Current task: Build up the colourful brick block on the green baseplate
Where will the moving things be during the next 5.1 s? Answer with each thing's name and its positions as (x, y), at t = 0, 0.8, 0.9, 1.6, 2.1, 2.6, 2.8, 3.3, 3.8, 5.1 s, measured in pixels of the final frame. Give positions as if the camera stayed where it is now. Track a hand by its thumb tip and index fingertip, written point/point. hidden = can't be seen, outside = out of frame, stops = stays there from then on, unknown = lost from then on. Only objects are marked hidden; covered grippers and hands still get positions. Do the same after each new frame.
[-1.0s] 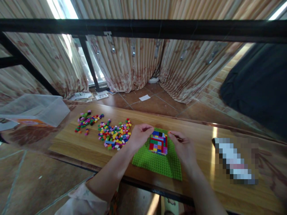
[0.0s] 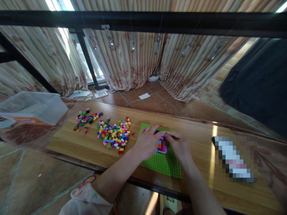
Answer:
small red brick: hidden hidden hidden hidden hidden hidden (158, 136) (172, 132) (166, 136) hidden
left hand: (158, 139)/(164, 132) (156, 138)/(162, 128) (146, 129)/(151, 122) (128, 118)/(130, 119) (132, 128)/(135, 130) (158, 138)/(158, 130) (160, 138)/(160, 129) (150, 131)/(152, 126) (151, 134)/(154, 129) (132, 124)/(135, 123)
right hand: (165, 133)/(164, 133) (167, 134)/(166, 132) (169, 133)/(168, 132) (168, 134)/(166, 135) (170, 134)/(167, 134) (161, 136)/(156, 132) (159, 137)/(156, 134) (173, 133)/(171, 132) (166, 135)/(164, 135) (172, 132)/(172, 131)

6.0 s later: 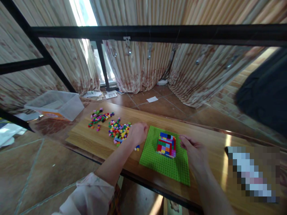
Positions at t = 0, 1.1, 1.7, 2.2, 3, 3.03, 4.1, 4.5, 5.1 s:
small yellow brick: hidden hidden hidden (157, 130) (180, 134) (180, 134) (175, 138) hidden hidden
left hand: (145, 129)/(146, 131) (148, 131)/(151, 133) (148, 131)/(151, 132) (157, 131)/(159, 130) (160, 131)/(162, 130) (159, 132)/(161, 130) (159, 138)/(162, 133) (157, 138)/(161, 132) (126, 126)/(126, 130)
right hand: (180, 136)/(179, 136) (179, 136)/(176, 136) (178, 136)/(175, 137) (175, 137)/(174, 135) (180, 136)/(179, 134) (180, 137)/(179, 135) (174, 139)/(173, 139) (177, 140)/(176, 137) (178, 140)/(176, 139)

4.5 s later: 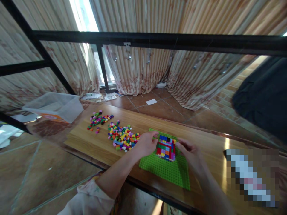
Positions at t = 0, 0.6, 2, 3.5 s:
yellow and purple brick piece: hidden hidden (146, 138) (162, 139)
left hand: (156, 140)/(160, 135) (125, 129)/(125, 132) (148, 137)/(144, 142) (166, 146)/(163, 144)
right hand: (176, 142)/(175, 139) (176, 142)/(174, 142) (156, 147)/(159, 135) (164, 141)/(162, 137)

